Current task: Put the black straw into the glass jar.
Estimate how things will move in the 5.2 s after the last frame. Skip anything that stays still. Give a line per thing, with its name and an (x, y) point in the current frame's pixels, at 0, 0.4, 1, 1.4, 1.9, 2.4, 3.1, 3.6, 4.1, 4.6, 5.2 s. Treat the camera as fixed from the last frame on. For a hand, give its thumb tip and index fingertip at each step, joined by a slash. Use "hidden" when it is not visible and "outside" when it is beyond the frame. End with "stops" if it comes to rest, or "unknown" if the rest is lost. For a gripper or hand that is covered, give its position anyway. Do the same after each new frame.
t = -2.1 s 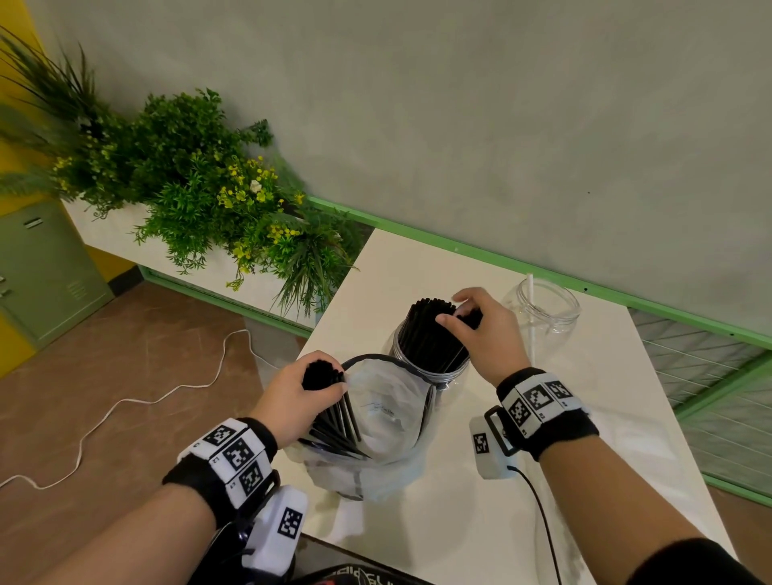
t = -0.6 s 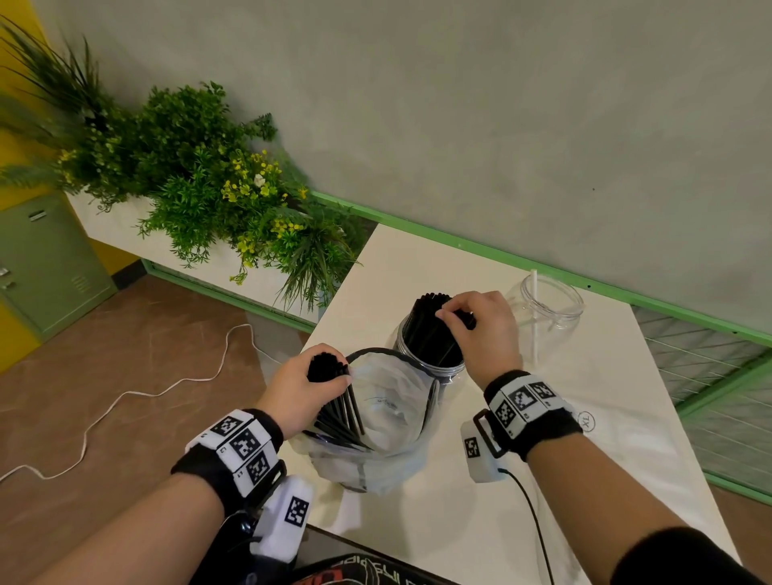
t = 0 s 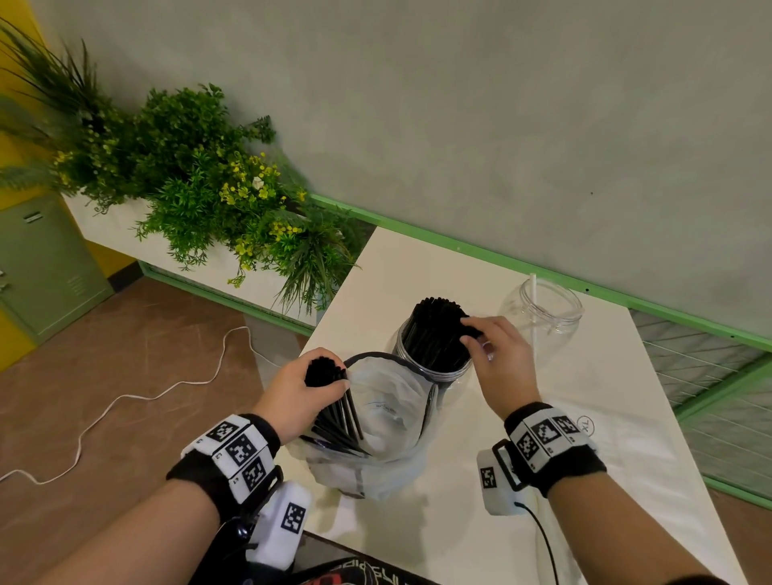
right hand: (468, 338)/(461, 322) (441, 356)/(442, 332) (422, 316)/(419, 311) (420, 341)/(413, 310) (408, 340)/(403, 291) (409, 299)/(421, 291) (435, 310)/(435, 284) (408, 330)/(409, 308) (409, 313)/(412, 299) (411, 316)/(419, 281) (354, 432)/(348, 425)

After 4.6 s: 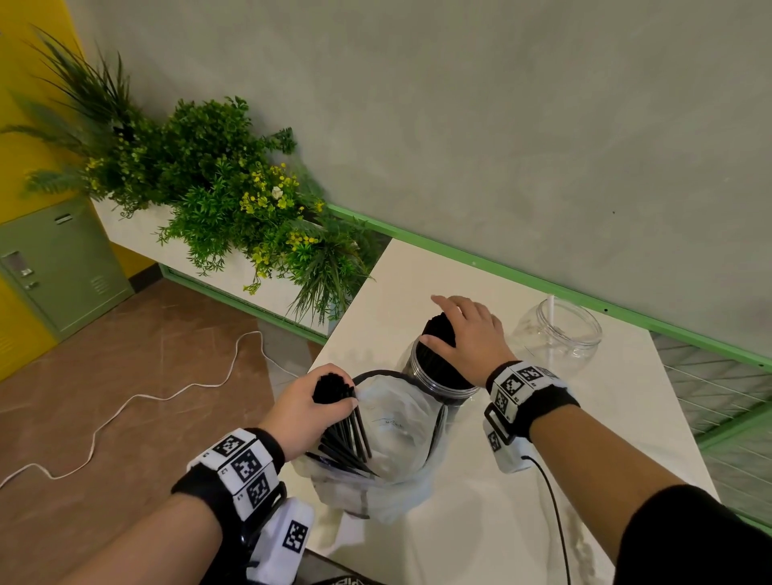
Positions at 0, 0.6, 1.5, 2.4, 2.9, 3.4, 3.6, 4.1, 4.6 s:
bunch of black straws: (341, 417) (335, 417) (344, 420) (377, 427) (387, 428) (399, 428) (408, 430) (422, 435) (434, 441)
clear plastic bag with black trim: (380, 446) (380, 446) (380, 446) (380, 446) (380, 446) (397, 485) (395, 483) (405, 489) (406, 489)
left hand: (359, 400)/(356, 393) (349, 396)/(345, 388) (354, 398)/(350, 388) (391, 422)/(388, 394) (380, 440)/(395, 393) (391, 419)/(394, 378) (377, 419)/(393, 384) (380, 421)/(404, 390) (373, 419)/(399, 394)
right hand: (425, 335)/(434, 300) (364, 455)/(357, 446) (376, 444)/(377, 455) (389, 447)/(397, 414) (379, 429)/(386, 414) (406, 416)/(394, 399) (413, 419)/(411, 397) (401, 423)/(422, 397) (431, 408)/(458, 384)

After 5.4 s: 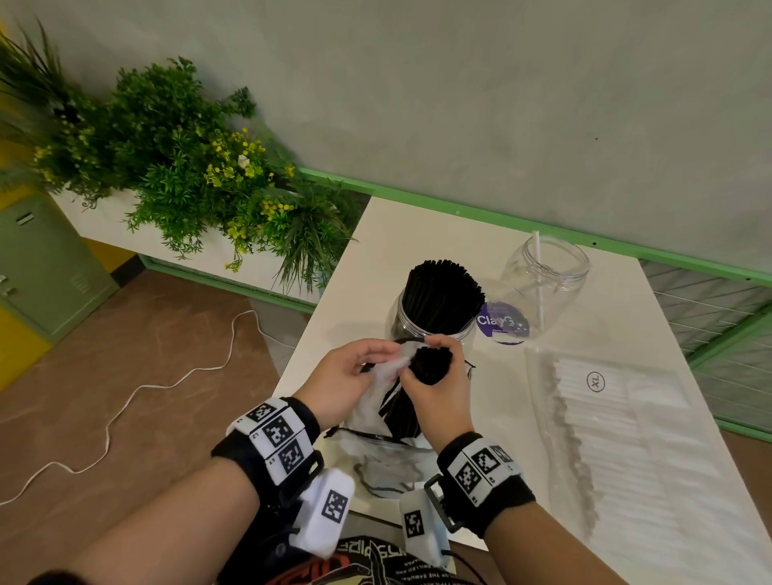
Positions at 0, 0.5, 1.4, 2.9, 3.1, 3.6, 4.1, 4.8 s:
bunch of black straws: (416, 390) (435, 394) (450, 406) (457, 417) (466, 411) (464, 400) (472, 405) (507, 251)
clear plastic bag with black trim: (386, 431) (394, 434) (411, 463) (409, 429) (416, 433) (404, 449) (395, 441) (406, 445)
left hand: (378, 375)/(400, 351) (392, 397)/(386, 343) (398, 445)/(392, 436) (385, 397)/(399, 378) (402, 409)/(410, 361) (372, 485)/(386, 476) (365, 452)/(376, 434) (396, 332)/(413, 308)
right hand: (402, 369)/(423, 341) (426, 367)/(445, 345) (446, 374)/(464, 351) (443, 405)/(469, 374) (448, 401)/(459, 394) (441, 408)/(448, 403) (444, 411)/(451, 406) (464, 252)/(477, 250)

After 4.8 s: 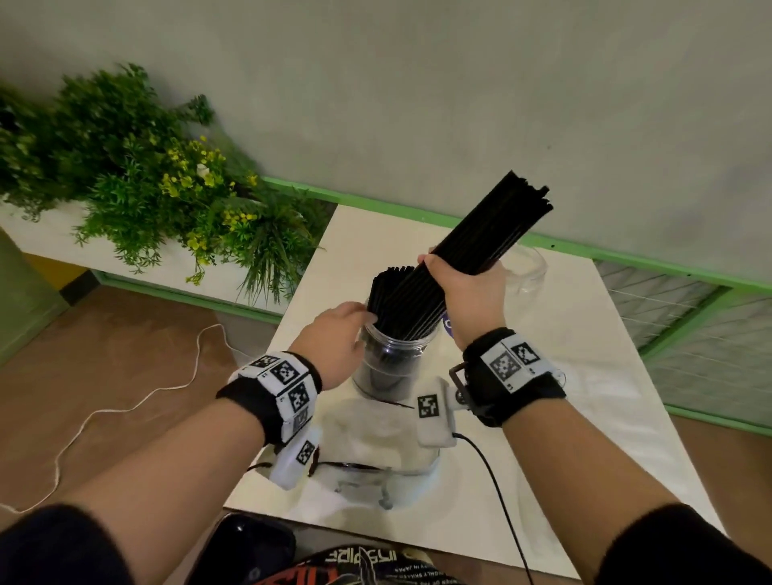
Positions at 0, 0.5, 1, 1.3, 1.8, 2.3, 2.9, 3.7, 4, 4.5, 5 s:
bunch of black straws: (464, 256) (433, 268) (427, 272) (424, 271) (420, 280) (415, 294) (413, 297) (407, 310) stops
left hand: (361, 339)/(378, 315) (360, 335)/(381, 312) (383, 317)/(381, 287) (382, 305)/(386, 288) (386, 296)/(385, 269) (400, 287)/(395, 258) (384, 282)/(393, 255) (395, 300)/(408, 256) (390, 304)/(409, 266) (398, 308)/(412, 274) (388, 322)/(396, 284)
right hand: (423, 258)/(436, 255) (401, 270)/(421, 258) (390, 281)/(411, 267) (395, 273)/(405, 264) (394, 273)/(408, 255) (416, 287)/(419, 267) (449, 255)/(444, 210) (440, 276)/(425, 242) (436, 283)/(427, 252) (435, 290)/(428, 267) (439, 287)/(427, 268)

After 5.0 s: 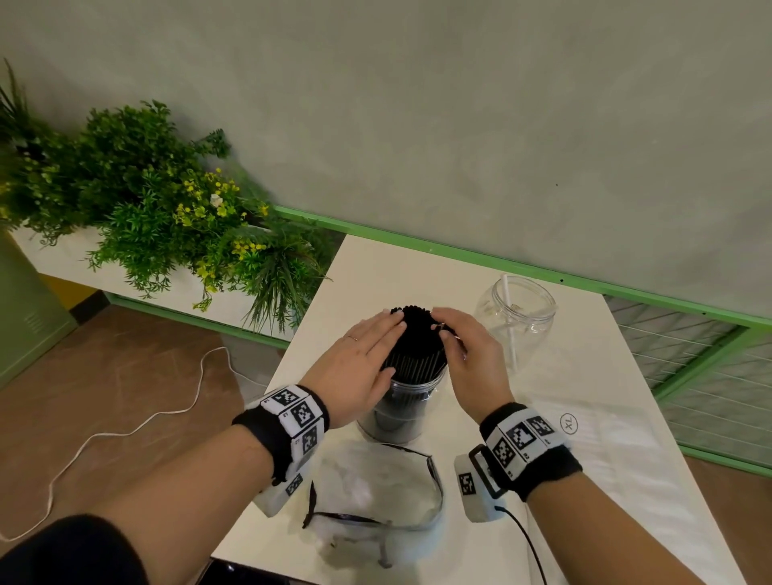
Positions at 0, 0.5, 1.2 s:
left hand: (393, 368)/(402, 328) (380, 377)/(387, 329) (354, 377)/(345, 333)
right hand: (445, 332)/(434, 313) (407, 364)/(401, 331) (370, 346)/(384, 294)

